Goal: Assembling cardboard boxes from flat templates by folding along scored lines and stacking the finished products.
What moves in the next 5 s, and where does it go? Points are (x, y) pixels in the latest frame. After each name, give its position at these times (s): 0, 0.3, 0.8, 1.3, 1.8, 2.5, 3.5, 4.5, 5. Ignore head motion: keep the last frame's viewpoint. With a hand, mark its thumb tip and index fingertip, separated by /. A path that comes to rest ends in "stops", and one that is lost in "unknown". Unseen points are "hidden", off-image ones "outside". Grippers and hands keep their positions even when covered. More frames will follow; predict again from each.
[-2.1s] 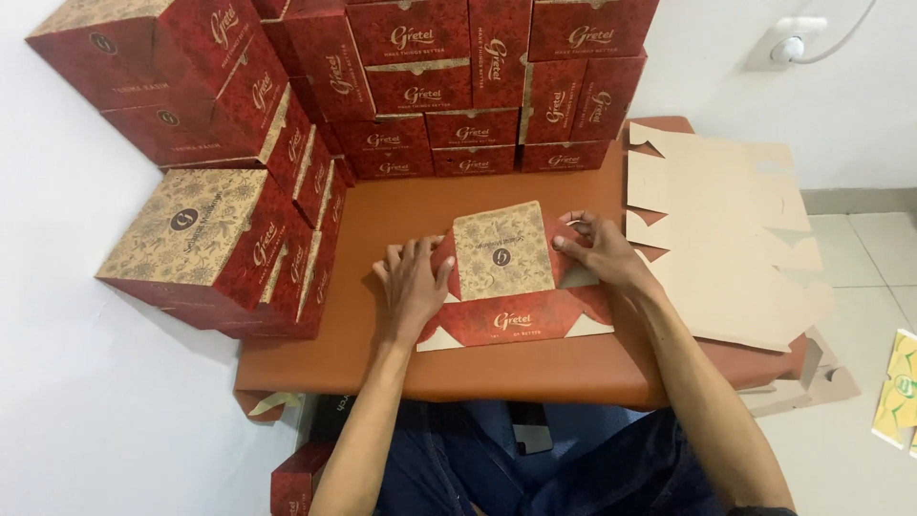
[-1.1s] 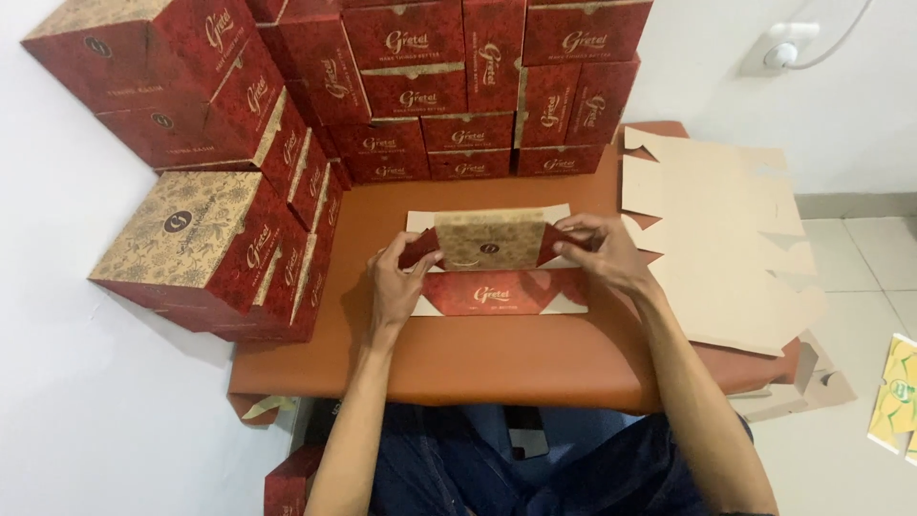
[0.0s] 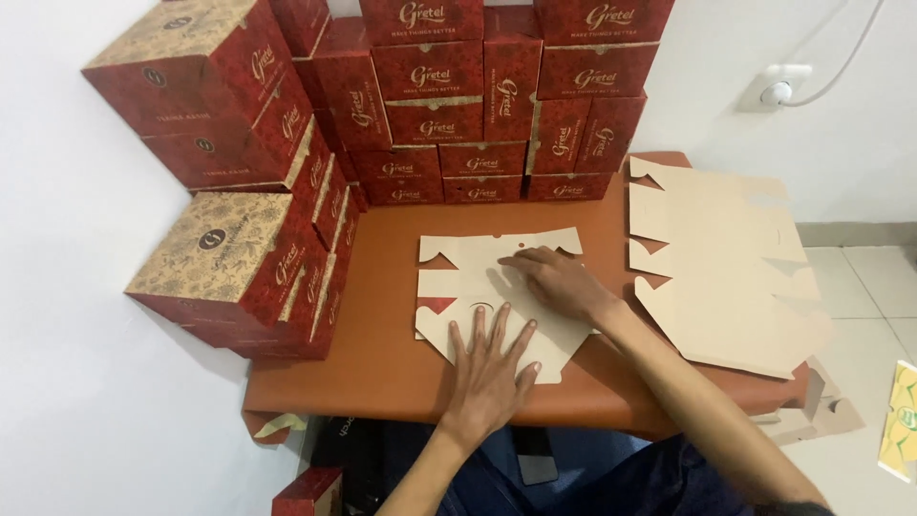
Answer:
left hand: (538, 366)/(531, 320) (523, 370)/(522, 326) (481, 349)/(450, 324) (464, 305)/(457, 277) (450, 283)/(433, 252) (422, 330)/(415, 306) (426, 332)/(416, 312) (401, 359)/(403, 338) (462, 388)/(446, 369)
right hand: (533, 279)/(502, 262) (508, 262)/(473, 252) (572, 296)/(545, 284) (565, 370)/(535, 353) (563, 383)/(549, 359) (567, 380)/(551, 362) (568, 379)/(554, 362) (586, 385)/(613, 349) (534, 382)/(534, 354)

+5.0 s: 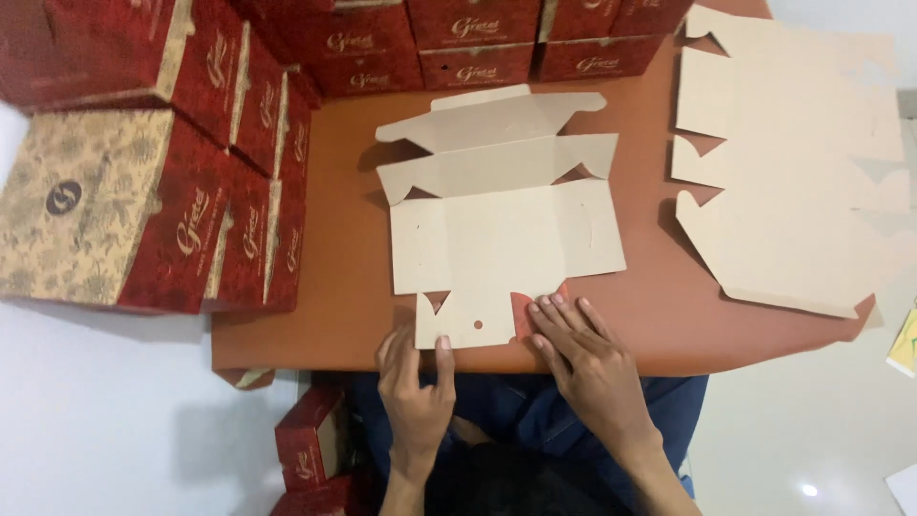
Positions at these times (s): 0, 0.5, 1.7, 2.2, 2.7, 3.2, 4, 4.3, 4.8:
red and tan cardboard box template: (502, 224) (501, 219) (491, 235) (490, 231) (490, 236) (496, 262) (488, 258) stops
left hand: (448, 346)/(429, 324) (507, 363)/(484, 312) (469, 334)/(458, 313) (501, 326)/(489, 264) (501, 335)/(495, 298) (509, 380)/(498, 327) (507, 375)/(497, 322) (497, 372)/(495, 321) (412, 281)/(398, 247)
right hand: (535, 342)/(536, 308) (528, 354)/(537, 304) (553, 330)/(563, 305) (511, 322)/(517, 259) (520, 328)/(521, 295) (550, 370)/(542, 338) (530, 303)/(568, 223) (503, 324)/(520, 265) (508, 310)/(518, 268)

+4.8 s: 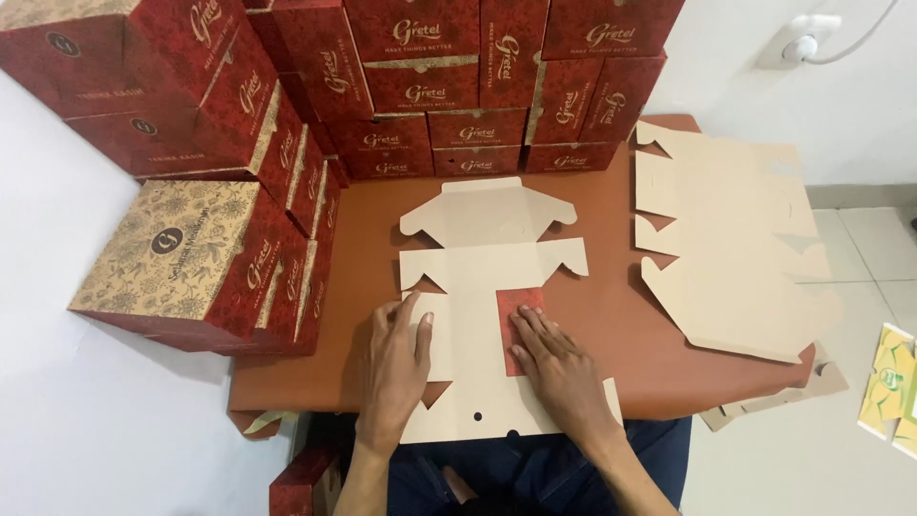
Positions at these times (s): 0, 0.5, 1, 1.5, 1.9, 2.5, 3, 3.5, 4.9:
red and tan cardboard box template: (490, 307) (493, 305) (497, 309) (489, 327) (513, 288) (539, 282) (530, 272) (539, 271) (526, 262)
left hand: (430, 323)/(418, 294) (504, 370)/(474, 321) (522, 389)/(484, 330) (420, 378)/(404, 352) (422, 301)/(408, 259) (402, 381)/(431, 349) (465, 336)/(474, 317) (500, 332)/(498, 314) (496, 325)/(497, 302)
right hand: (513, 350)/(521, 313) (518, 350)/(521, 314) (529, 350)/(528, 313) (585, 266)/(591, 231) (647, 292)/(649, 271) (606, 346)/(617, 307) (519, 319)/(507, 311) (573, 367)/(565, 301) (539, 320)/(542, 315)

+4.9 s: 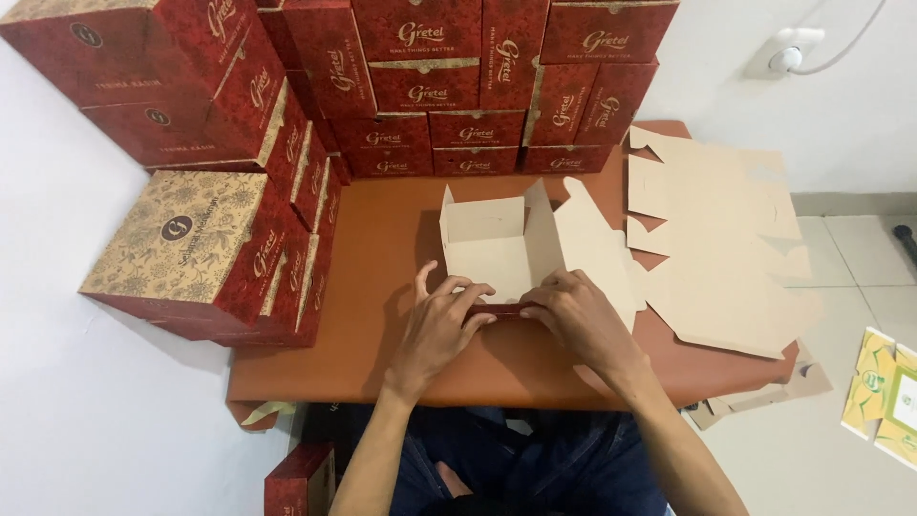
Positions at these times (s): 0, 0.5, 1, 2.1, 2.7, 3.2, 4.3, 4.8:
red and tan cardboard box template: (516, 258) (510, 254) (511, 254) (493, 258) (500, 301) (477, 268) (482, 259) (483, 260)
left hand: (487, 319)/(489, 297) (487, 318)/(488, 300) (485, 318)/(488, 301) (514, 340)/(509, 309) (438, 347)/(459, 337) (493, 309)/(499, 302) (464, 331)/(474, 327) (484, 304)/(480, 293)
right hand: (528, 314)/(532, 309) (518, 315)/(525, 310) (516, 319)/(524, 308) (513, 331)/(509, 301) (555, 265)/(537, 254) (566, 330)/(553, 325) (517, 304)/(523, 296) (517, 308)/(522, 298)

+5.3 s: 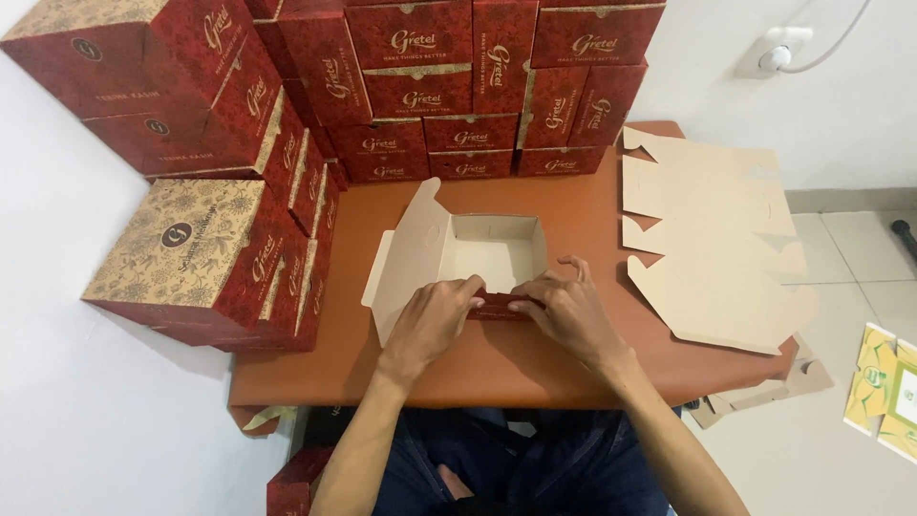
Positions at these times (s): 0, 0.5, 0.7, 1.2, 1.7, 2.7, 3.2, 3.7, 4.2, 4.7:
red and tan cardboard box template: (476, 264) (475, 266) (477, 266) (475, 262) (477, 260) (499, 286) (501, 266) (501, 295) stops
left hand: (476, 302)/(475, 299) (474, 297)/(476, 295) (475, 298)/(476, 293) (476, 301)/(477, 305) (478, 308)/(477, 299) (404, 252)/(411, 230) (410, 223)/(409, 218) (441, 298)/(437, 229) (446, 318)/(453, 263) (445, 326)/(452, 267)
right hand: (515, 305)/(518, 297) (518, 309)/(520, 301) (516, 312)/(516, 297) (514, 312)/(518, 299) (508, 312)/(515, 299) (561, 245)/(569, 221) (575, 212)/(585, 181) (560, 292)/(563, 229) (554, 301)/(550, 241) (555, 324)/(543, 267)

